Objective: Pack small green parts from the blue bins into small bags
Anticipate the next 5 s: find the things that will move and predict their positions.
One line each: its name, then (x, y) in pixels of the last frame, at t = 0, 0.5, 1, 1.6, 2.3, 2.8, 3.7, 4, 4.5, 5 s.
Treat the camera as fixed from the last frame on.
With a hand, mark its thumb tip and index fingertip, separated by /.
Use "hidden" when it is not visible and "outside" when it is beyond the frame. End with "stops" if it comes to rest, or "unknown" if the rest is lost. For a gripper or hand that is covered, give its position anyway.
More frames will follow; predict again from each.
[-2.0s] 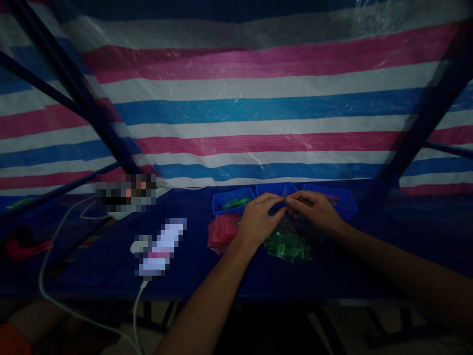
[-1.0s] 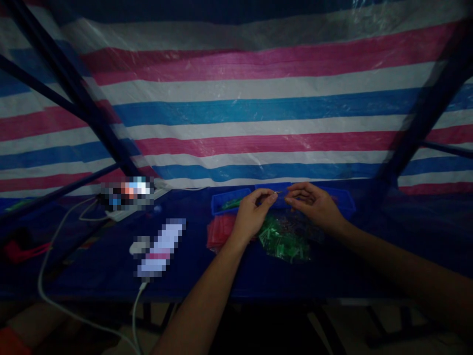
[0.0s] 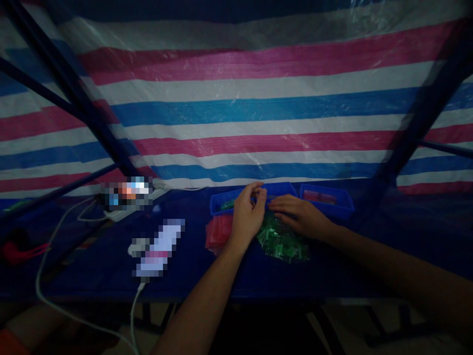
small green plastic bag: hidden hidden (275, 218) (279, 199) (283, 198) (280, 201) (283, 198) (279, 194) (257, 193) (243, 202)
left hand: (267, 192)/(267, 185) (275, 196)/(276, 191) (274, 196)/(275, 190) (279, 206)/(280, 201) (288, 211)/(286, 197) (279, 203)/(282, 193) (281, 203)/(281, 198) (284, 206)/(280, 188) (259, 195)/(263, 186) (242, 199)/(238, 202)
right hand: (278, 217)/(267, 212) (276, 227)/(264, 228) (279, 216)/(267, 213) (285, 205)/(286, 186) (287, 199)/(286, 187) (287, 200)/(282, 197) (291, 190)/(290, 205) (287, 198)/(292, 206) (289, 193)/(287, 210) (277, 247)/(264, 228)

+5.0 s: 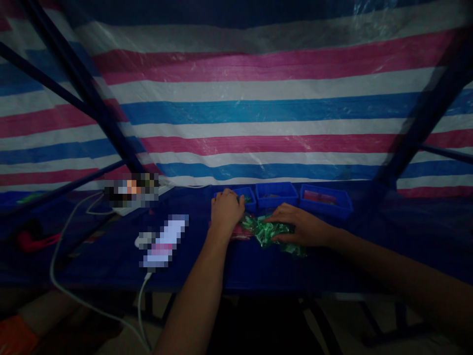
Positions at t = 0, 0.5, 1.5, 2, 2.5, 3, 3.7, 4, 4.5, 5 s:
small green plastic bag: (245, 200) (235, 201) stops
small green plastic bag: (266, 229) (288, 199) (283, 202) (280, 198) (284, 206) (278, 200) (277, 199) (283, 198) (277, 197) (275, 200)
left hand: (244, 197)/(239, 200) (278, 204)/(281, 190) (283, 208)/(286, 202) (284, 207)/(285, 195) (283, 211)/(288, 203) (282, 205)/(283, 188) (281, 205)/(282, 188) (289, 214)/(289, 199) (279, 202)/(278, 190) (281, 206)/(283, 196)
right hand: (276, 243)/(264, 225) (284, 207)/(285, 193) (287, 198)/(285, 199) (287, 200)/(286, 192) (287, 199)/(282, 193) (286, 203)/(285, 198) (285, 202)/(284, 200) (289, 198)/(287, 191) (286, 200)/(287, 204) (287, 197)/(283, 204)

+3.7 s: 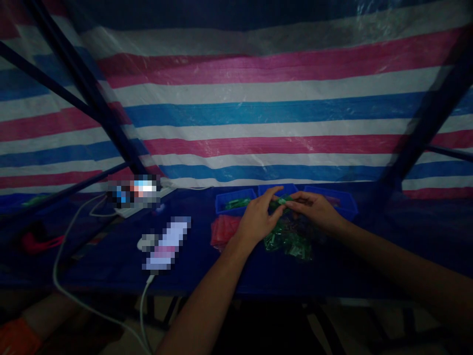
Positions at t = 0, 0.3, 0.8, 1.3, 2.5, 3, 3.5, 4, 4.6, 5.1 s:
small green plastic bag: (282, 201) (287, 200) (282, 199) (280, 202) (277, 199) (282, 202) (319, 176) (287, 187) (238, 203) (238, 203)
small green plastic bag: hidden hidden hidden hidden hidden hidden hidden (282, 227) (280, 220) (282, 215)
left hand: (285, 207)/(286, 189) (293, 216)/(293, 201) (282, 203)/(282, 191) (285, 207)/(287, 197) (282, 201)/(285, 193) (284, 208)/(283, 184) (283, 213)/(284, 207) (294, 232)/(291, 220) (288, 223)/(288, 212) (289, 203)/(285, 196)
right hand: (289, 204)/(287, 202) (293, 200)/(291, 192) (290, 201)/(291, 206) (291, 198)/(287, 206) (292, 199)/(290, 199) (290, 203)/(289, 198) (317, 177)/(311, 173) (291, 190)/(283, 188) (269, 199)/(262, 193) (286, 224)/(285, 205)

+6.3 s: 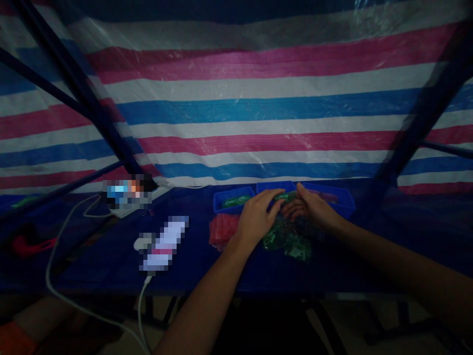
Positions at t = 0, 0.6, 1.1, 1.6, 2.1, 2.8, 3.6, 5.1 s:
small green plastic bag: (285, 197) (288, 199) (282, 196) (290, 201) (280, 197) (283, 193) (243, 197) (236, 200)
left hand: (283, 202)/(287, 192) (291, 212)/(289, 191) (283, 201)/(282, 191) (292, 217)/(292, 193) (283, 200)/(282, 189) (280, 200)/(280, 184) (249, 194)/(246, 194) (280, 202)/(283, 188)
right hand: (296, 186)/(287, 202) (293, 193)/(290, 182) (298, 185)/(289, 192) (291, 196)/(289, 186) (289, 198)/(286, 198) (299, 182)/(291, 195) (282, 216)/(273, 215) (287, 204)/(287, 192)

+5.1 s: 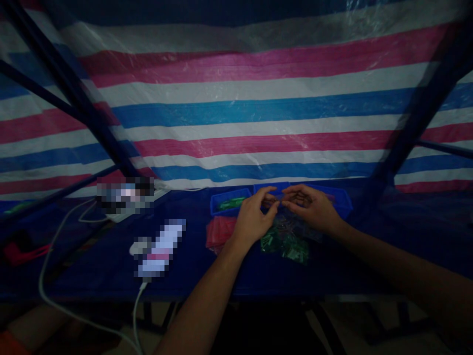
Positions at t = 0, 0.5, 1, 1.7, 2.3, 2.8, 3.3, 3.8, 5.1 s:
small clear plastic bag: (281, 201) (281, 202) (280, 202) (281, 200) (282, 201) (279, 197) (271, 197) (277, 197) hidden
small clear plastic bag: hidden hidden hidden hidden hidden hidden hidden (285, 219) (280, 200)
left hand: (277, 204)/(280, 190) (277, 205)/(281, 203) (278, 207)/(282, 191) (278, 204)/(281, 190) (280, 202)/(279, 190) (274, 202)/(275, 188) (263, 197)/(269, 183) (268, 200)/(273, 187) (277, 203)/(280, 194)
right hand: (284, 205)/(284, 194) (284, 206)/(282, 197) (284, 205)/(283, 195) (285, 204)/(284, 195) (286, 201)/(285, 193) (284, 203)/(285, 197) (282, 208)/(275, 201) (284, 225)/(275, 219) (285, 203)/(282, 196)

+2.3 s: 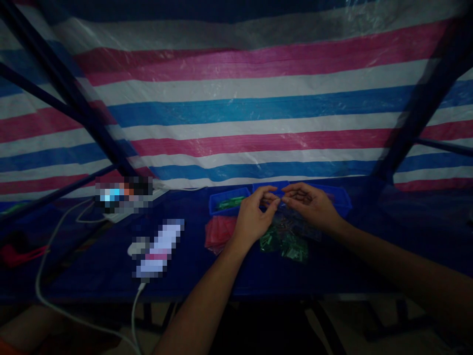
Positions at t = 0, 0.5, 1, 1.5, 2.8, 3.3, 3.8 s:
small clear plastic bag: (281, 200) (278, 196) (270, 196) (275, 196) hidden hidden hidden
small clear plastic bag: hidden hidden hidden (284, 218) (279, 199) stops
left hand: (279, 201)/(278, 189) (272, 201)/(274, 187) (262, 196)/(268, 183) (267, 199)/(272, 186) (276, 202)/(279, 193) (278, 202)/(276, 183) (275, 201)/(276, 188)
right hand: (285, 200)/(284, 192) (283, 202)/(284, 196) (281, 207)/(274, 200) (283, 225)/(274, 218) (284, 202)/(280, 195) (284, 202)/(285, 190) (285, 200)/(287, 192)

